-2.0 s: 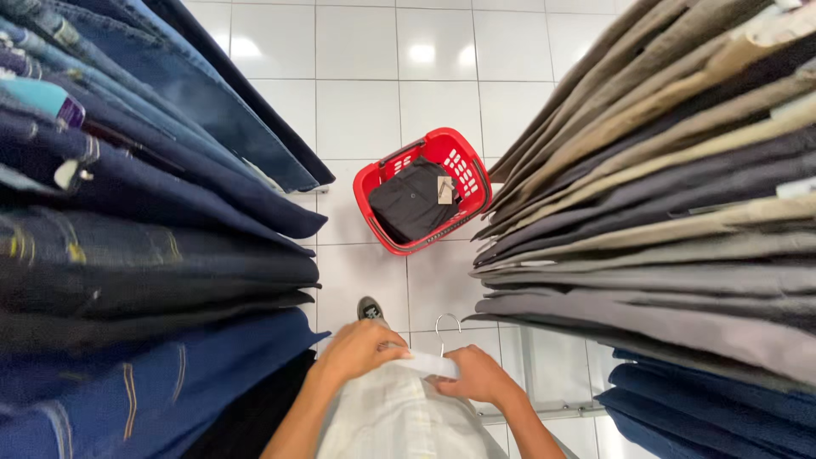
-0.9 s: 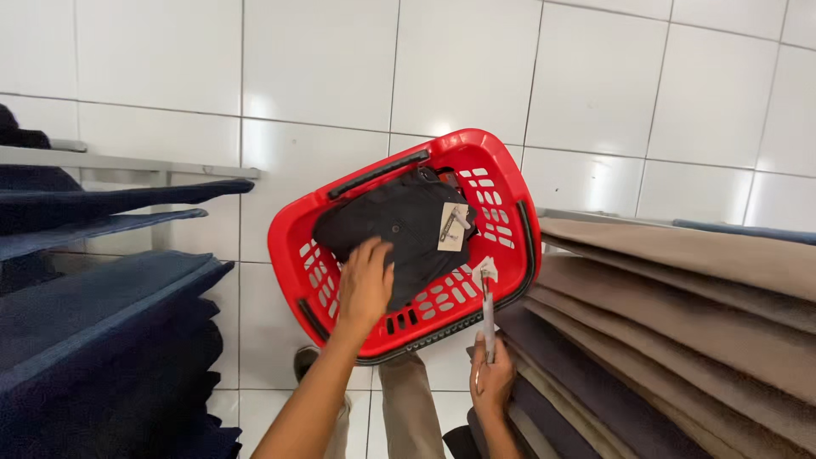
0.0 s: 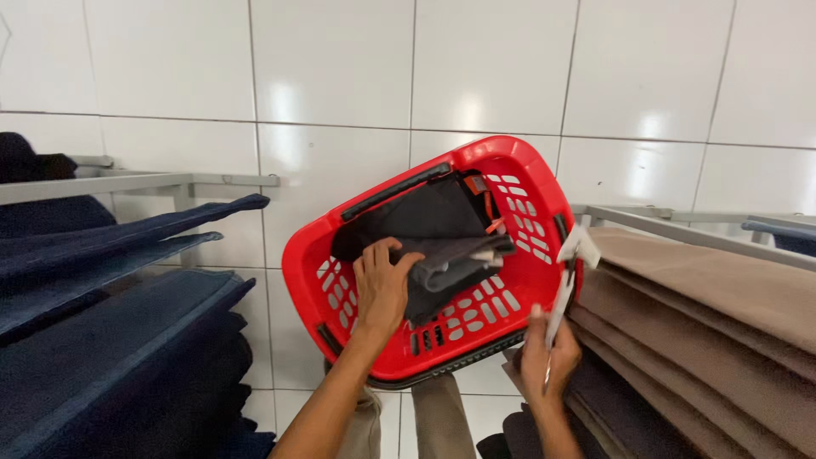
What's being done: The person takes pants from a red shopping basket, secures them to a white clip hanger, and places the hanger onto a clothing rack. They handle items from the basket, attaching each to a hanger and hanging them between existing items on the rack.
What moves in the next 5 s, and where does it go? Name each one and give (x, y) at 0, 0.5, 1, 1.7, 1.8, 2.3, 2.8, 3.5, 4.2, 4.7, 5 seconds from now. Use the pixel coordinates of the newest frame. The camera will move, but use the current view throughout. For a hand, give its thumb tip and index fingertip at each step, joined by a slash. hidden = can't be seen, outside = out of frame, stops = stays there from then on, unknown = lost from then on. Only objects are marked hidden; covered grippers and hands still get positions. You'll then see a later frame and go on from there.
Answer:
white clip hanger: (553, 326) (478, 264) (471, 241) (488, 370) (513, 429) outside outside (419, 445) (449, 429) (602, 339) (647, 190)
dark gray pants: (427, 265) (385, 302) (382, 298) (377, 323) (386, 335) (372, 404) outside (396, 409) (395, 367) (392, 343) (403, 270)
left hand: (398, 267)/(419, 255) (278, 360)/(323, 336) (287, 320)/(327, 343) (276, 351)/(244, 339) (253, 355)/(203, 342) (259, 388)/(241, 332) (344, 410)/(335, 351) (397, 410)/(390, 334) (388, 451)/(380, 409) (199, 343)/(193, 343) (203, 234)/(203, 237)
right hand: (538, 311)/(529, 335) (459, 280)/(456, 274) (442, 249)/(480, 230) (448, 360)/(497, 380) (477, 404)/(499, 422) (460, 457)/outside (451, 445)/(462, 441) outside (421, 454)/(427, 452) (574, 333)/(586, 335) (616, 190)/(622, 195)

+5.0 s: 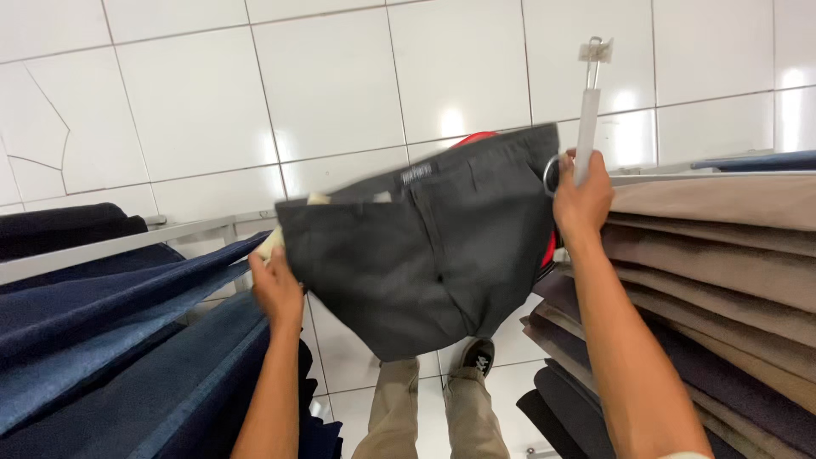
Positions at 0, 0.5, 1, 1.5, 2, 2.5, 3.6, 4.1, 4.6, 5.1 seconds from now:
white clip hanger: (583, 153) (503, 213) (440, 169) (453, 168) (437, 163) (437, 162) (412, 176) (401, 173) (391, 185) (381, 214)
dark gray pants: (423, 249) (423, 249) (421, 246) (415, 243) (415, 246) (423, 248) (413, 253) (405, 254) (399, 253) (393, 264)
left hand: (274, 249)/(272, 253) (332, 267)/(318, 275) (344, 192)/(320, 188) (317, 192)/(314, 189) (325, 205)/(306, 218) (334, 204)/(331, 201) (337, 211)/(339, 205) (344, 206)/(337, 198) (344, 218)/(334, 195) (332, 243)/(327, 201)
right hand: (562, 158)/(568, 160) (489, 213)/(496, 214) (418, 178)/(446, 179) (445, 179)/(460, 164) (433, 174)/(446, 151) (434, 174)/(447, 155) (409, 190)/(420, 168) (412, 185)/(415, 165) (391, 176)/(393, 161) (343, 230)/(331, 209)

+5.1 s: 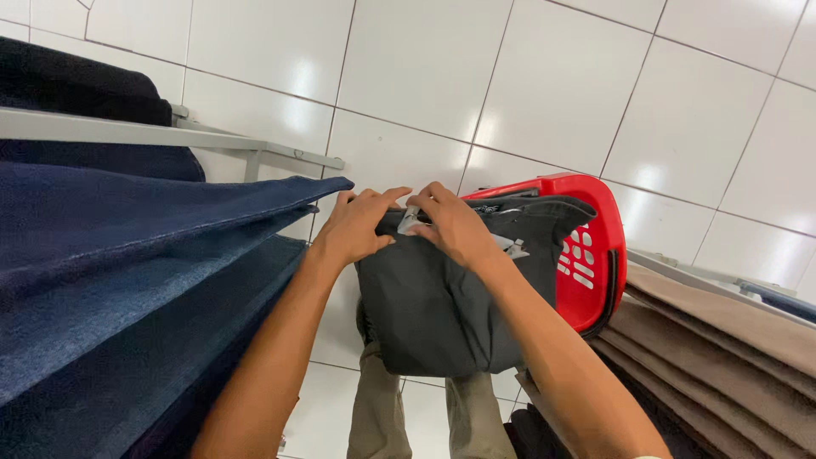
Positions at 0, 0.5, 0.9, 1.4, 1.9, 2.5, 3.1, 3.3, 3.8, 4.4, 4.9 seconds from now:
white clip hanger: (462, 232) (486, 216) (487, 222) (485, 221) (484, 227) (476, 232) (474, 233) (470, 229) (478, 229) (463, 233) (446, 237)
dark gray pants: (453, 291) (452, 294) (447, 300) (444, 303) (443, 305) (444, 305) (447, 304) (446, 302) (451, 296) (447, 296) (452, 304)
left hand: (394, 239)/(406, 193) (390, 220)/(391, 214) (403, 234)/(412, 228) (401, 234)/(407, 229) (413, 231)/(411, 231) (407, 227)/(406, 230) (406, 232)/(409, 233) (403, 231)/(406, 224) (405, 226)/(403, 211) (382, 232)/(378, 212) (367, 254)/(365, 235)
right hand: (413, 232)/(409, 205) (447, 219)/(449, 192) (436, 232)/(435, 210) (437, 232)/(439, 210) (436, 239)/(436, 217) (428, 237)/(428, 219) (432, 243)/(431, 222) (428, 232)/(419, 211) (531, 205)/(530, 195) (513, 212)/(522, 205) (534, 220)/(550, 223)

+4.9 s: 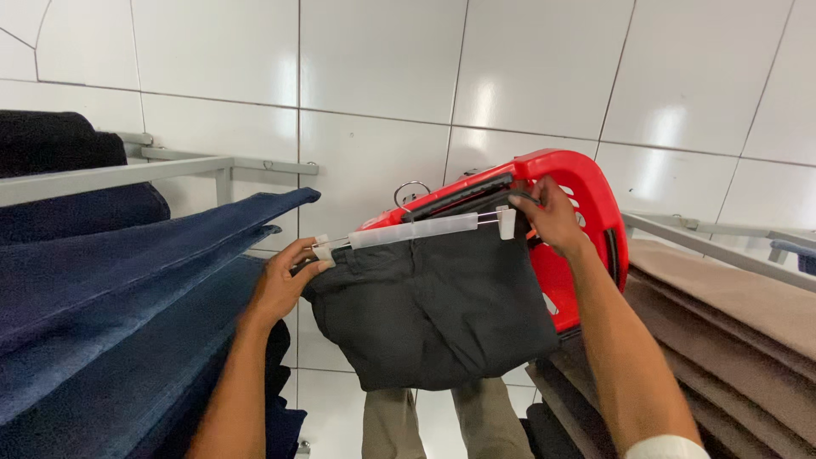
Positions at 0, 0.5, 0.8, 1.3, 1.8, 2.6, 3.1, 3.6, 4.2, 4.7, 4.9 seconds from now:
white clip hanger: (414, 231) (406, 224) (407, 224) (404, 223) (412, 219) (417, 213) (419, 220) (418, 215) (425, 220) (432, 238) (454, 280)
dark gray pants: (431, 303) (451, 305) (439, 306) (442, 304) (458, 305) (475, 300) (478, 302) (476, 301) (443, 300) (428, 312) (438, 334)
left hand: (327, 263)/(326, 242) (323, 265)/(316, 243) (325, 262)/(319, 242) (322, 261)/(316, 241) (465, 213)/(466, 170) (526, 187)/(520, 168) (536, 203)/(528, 184) (527, 205)/(527, 176) (356, 258)/(344, 226) (350, 283)/(342, 266) (352, 321)/(347, 298)
right hand: (515, 197)/(534, 198) (546, 195)/(533, 184) (530, 204)/(533, 198) (492, 210)/(495, 195) (494, 217)/(500, 201) (527, 203)/(532, 206) (531, 215)/(538, 216) (534, 204)/(532, 211) (489, 210)/(492, 171) (494, 245)/(488, 210) (511, 278)/(500, 260)

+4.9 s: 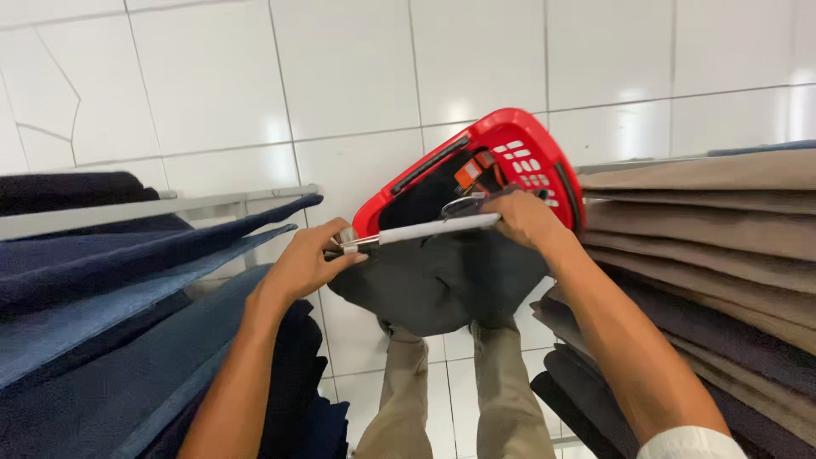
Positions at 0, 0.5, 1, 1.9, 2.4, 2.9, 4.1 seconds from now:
white clip hanger: (439, 228) (534, 421) outside hidden outside hidden hidden
dark gray pants: (436, 274) (525, 369) outside outside outside outside hidden
left hand: (363, 260)/(356, 245) (417, 404)/(411, 387) outside outside unknown
right hand: (489, 226)/(478, 216) (620, 440)/(606, 420) outside outside outside outside outside

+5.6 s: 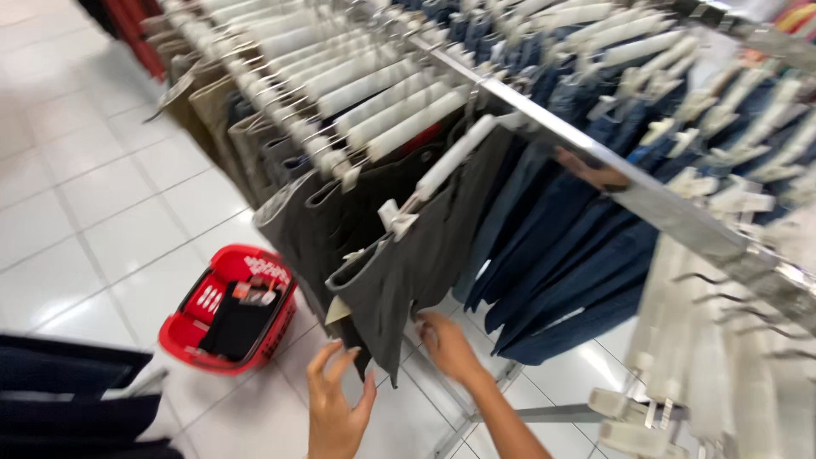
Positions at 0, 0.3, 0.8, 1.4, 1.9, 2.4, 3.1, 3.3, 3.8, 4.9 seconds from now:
dark gray pants: (411, 261) (437, 242) (398, 246) (408, 245) (415, 244) (419, 221) (397, 280) (400, 290) (405, 290) (403, 296)
left hand: (372, 374)/(354, 351) (403, 377)/(361, 345) (316, 312)/(315, 299) (293, 308)/(302, 305) (306, 317)/(314, 311) (333, 324)/(339, 334) (336, 335)/(343, 337) (335, 330)/(336, 332) (344, 344)/(353, 351) (371, 361)/(377, 369)
right hand: (429, 329)/(418, 318) (439, 265)/(437, 251) (428, 283)/(426, 284) (452, 284)/(453, 288) (464, 299)/(458, 302) (413, 307)/(406, 317) (427, 304)/(419, 316) (445, 299)/(438, 309) (433, 314)/(433, 332) (407, 350)/(420, 363)

